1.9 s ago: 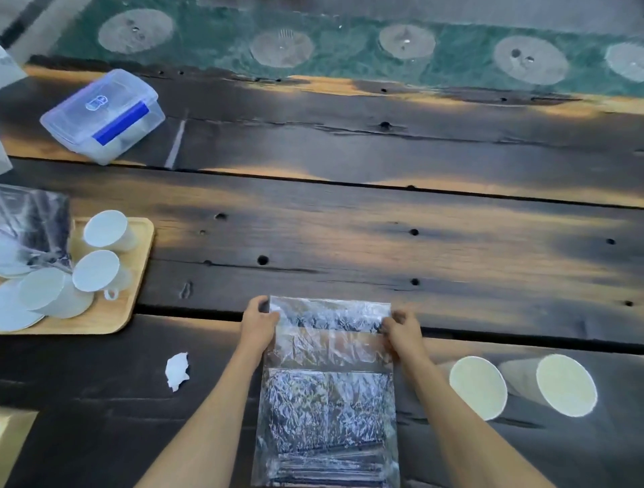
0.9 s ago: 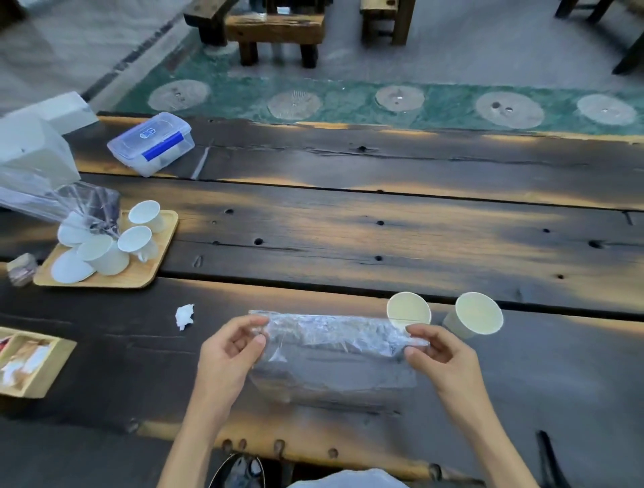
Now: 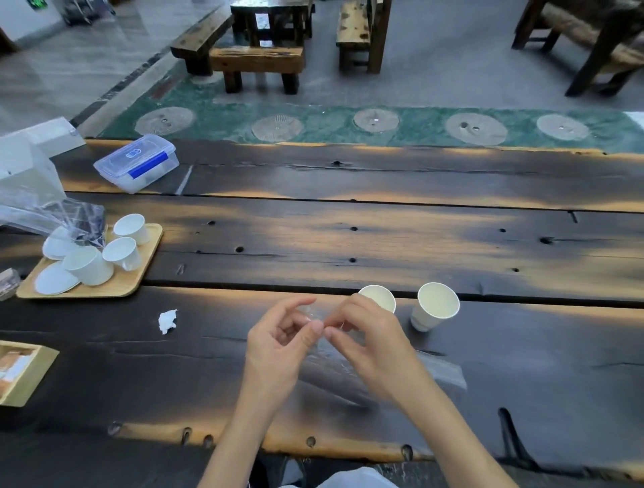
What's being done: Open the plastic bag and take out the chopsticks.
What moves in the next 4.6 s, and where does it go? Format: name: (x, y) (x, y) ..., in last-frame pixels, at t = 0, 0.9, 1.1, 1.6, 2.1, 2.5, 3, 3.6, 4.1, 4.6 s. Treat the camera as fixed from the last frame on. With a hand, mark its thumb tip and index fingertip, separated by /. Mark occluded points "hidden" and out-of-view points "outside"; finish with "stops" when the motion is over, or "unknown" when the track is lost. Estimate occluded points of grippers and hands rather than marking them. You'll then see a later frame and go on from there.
clear plastic bag: (347, 370) (326, 358) (320, 342) (294, 346) (290, 357) (360, 359) (357, 344) (367, 356) (389, 371) (393, 394)
bunch of bare black chopsticks: (337, 387) (314, 403) (313, 379) (278, 369) (253, 382) (277, 348) (264, 334) (282, 327) (281, 335) (296, 355)
bunch of clear-wrapped chopsticks: (337, 390) (313, 407) (312, 382) (277, 373) (250, 385) (274, 348) (261, 334) (280, 329) (279, 335) (293, 358)
left hand: (322, 323)/(318, 301) (288, 300)/(291, 313) (265, 288)/(274, 299) (289, 284)/(288, 298) (216, 319)/(208, 314) (284, 359)/(286, 359) (273, 343)/(273, 339) (296, 343)/(296, 330) (273, 323)/(294, 335) (297, 336)/(304, 332)
right hand: (325, 329)/(327, 332) (418, 335)/(402, 319) (389, 356)/(387, 318) (318, 334)/(309, 309) (295, 307)/(308, 313) (390, 308)/(406, 323) (424, 347)/(405, 320) (374, 368)/(352, 339) (334, 371)/(320, 333) (324, 322)/(332, 295)

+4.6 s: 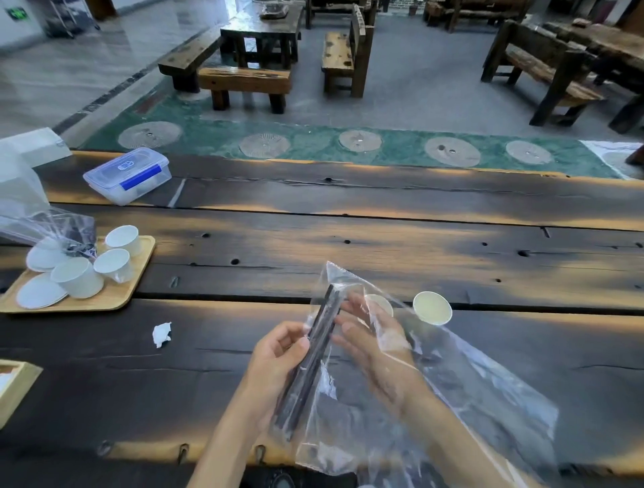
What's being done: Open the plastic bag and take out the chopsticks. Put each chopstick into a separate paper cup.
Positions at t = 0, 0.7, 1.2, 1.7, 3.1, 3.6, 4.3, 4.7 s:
clear plastic bag: (402, 392) (384, 397) (306, 350) (229, 347) (206, 355) stops
bunch of bare black chopsticks: (310, 357) (330, 373) (336, 344) (362, 317) (305, 360) (288, 370) (332, 373) (330, 373)
bunch of clear-wrapped chopsticks: (308, 360) (327, 374) (330, 342) (354, 313) (324, 353) stops
left hand: (310, 340)/(317, 335) (303, 340)/(306, 350) (236, 334)/(244, 340) (190, 396)/(183, 391) (304, 365)/(295, 359) (292, 374)/(289, 373) (322, 367)/(316, 370) (304, 360)/(307, 373)
right hand: (337, 325)/(341, 300) (330, 325)/(327, 336) (333, 317)/(337, 318) (365, 281)/(363, 285) (346, 368)/(342, 367) (331, 361)/(339, 366) (338, 369)/(340, 374) (328, 357)/(329, 364)

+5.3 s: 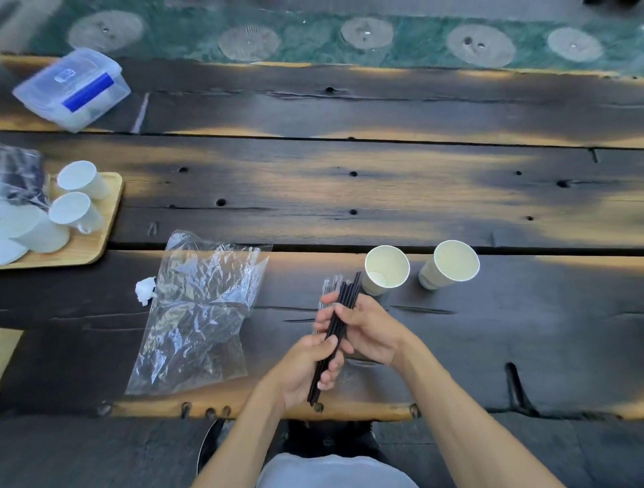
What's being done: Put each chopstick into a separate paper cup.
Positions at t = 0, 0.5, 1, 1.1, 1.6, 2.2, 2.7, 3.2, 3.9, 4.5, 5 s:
bunch of bare black chopsticks: (334, 339) (362, 317) (379, 329) (380, 328) (393, 307) (408, 260) (399, 269) stops
bunch of clear-wrapped chopsticks: (326, 307) (326, 307) (326, 307) (326, 307) (326, 307) (326, 307) (326, 307) (325, 319) (397, 314) (504, 252) (465, 254)
left hand: (340, 335)/(348, 348) (348, 340)/(356, 354) (362, 346)/(368, 365) (364, 344)/(371, 363) (350, 318)/(359, 332) (304, 319)/(316, 329) (309, 317)/(315, 312) (325, 319)/(332, 322) (356, 317)/(363, 323) (359, 359)/(349, 305) (350, 346)/(339, 310)
right hand: (331, 305)/(323, 301) (361, 301)/(355, 304) (425, 283)/(401, 293) (428, 284)/(405, 295) (402, 297)/(407, 293) (414, 255)/(412, 251) (378, 329)/(370, 321) (325, 320)/(320, 319) (396, 312)/(399, 303) (497, 251)/(504, 243) (506, 271)/(501, 270)

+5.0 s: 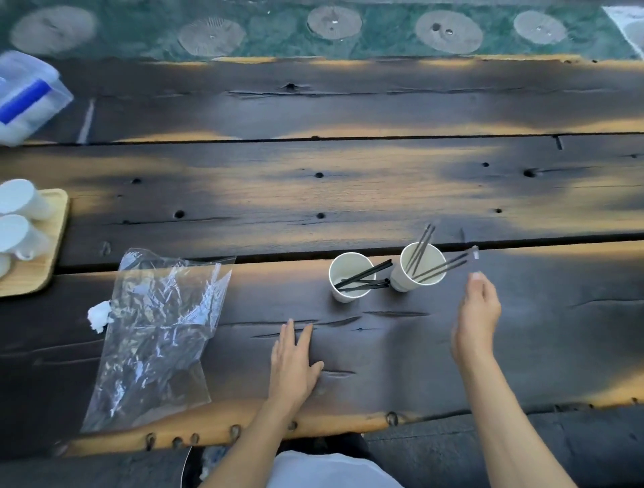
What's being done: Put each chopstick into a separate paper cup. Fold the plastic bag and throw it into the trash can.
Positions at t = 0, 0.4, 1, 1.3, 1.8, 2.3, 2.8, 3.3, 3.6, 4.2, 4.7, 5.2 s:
clear plastic bag: (159, 337) (159, 337) (194, 334) (221, 345) (252, 341) (261, 341) (261, 327) (246, 346) (248, 358) (246, 355) (250, 354) (254, 353)
left hand: (321, 359)/(308, 322) (224, 401)/(228, 395) (226, 407)/(229, 405) (247, 426)/(254, 425) (197, 339)/(195, 338) (183, 305)/(174, 305) (184, 287)/(185, 284) (156, 329)/(163, 323) (158, 374)/(171, 371) (183, 402)/(196, 398) (208, 398)/(217, 396) (239, 376)/(237, 330)
right hand: (471, 274)/(466, 273) (293, 344)/(288, 347) (241, 317)/(241, 322) (277, 308)/(274, 310) (301, 314)/(297, 308) (297, 283)/(294, 281) (294, 264)/(291, 262) (285, 270)/(276, 283) (296, 325)/(298, 315) (289, 358)/(280, 353) (314, 361)/(306, 362) (287, 338)/(290, 341)

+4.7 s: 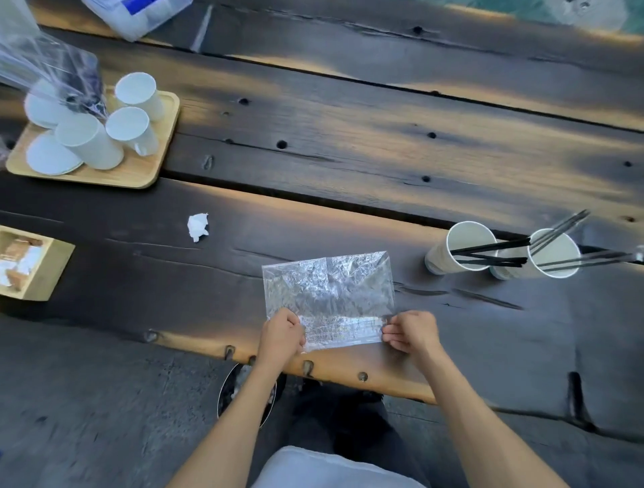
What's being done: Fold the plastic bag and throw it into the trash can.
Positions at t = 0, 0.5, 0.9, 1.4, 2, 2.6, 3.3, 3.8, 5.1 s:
clear plastic bag: (329, 300) (333, 298) (347, 292) (335, 292) (341, 297) (351, 303) (325, 286) (213, 395) (238, 406)
left hand: (292, 329)/(299, 329) (320, 317)/(325, 272) (348, 292)/(343, 262) (303, 269)/(306, 251) (316, 266)/(320, 267) (328, 280)/(328, 242) (281, 273)/(283, 270) (217, 450)/(218, 442) (243, 438)/(242, 438)
right hand: (398, 323)/(390, 322) (378, 293)/(381, 298) (389, 275)/(393, 273) (327, 297)/(330, 279) (375, 306)/(366, 302) (370, 294)/(369, 283) (355, 283)/(355, 281) (258, 372)/(253, 376) (260, 387)/(257, 385)

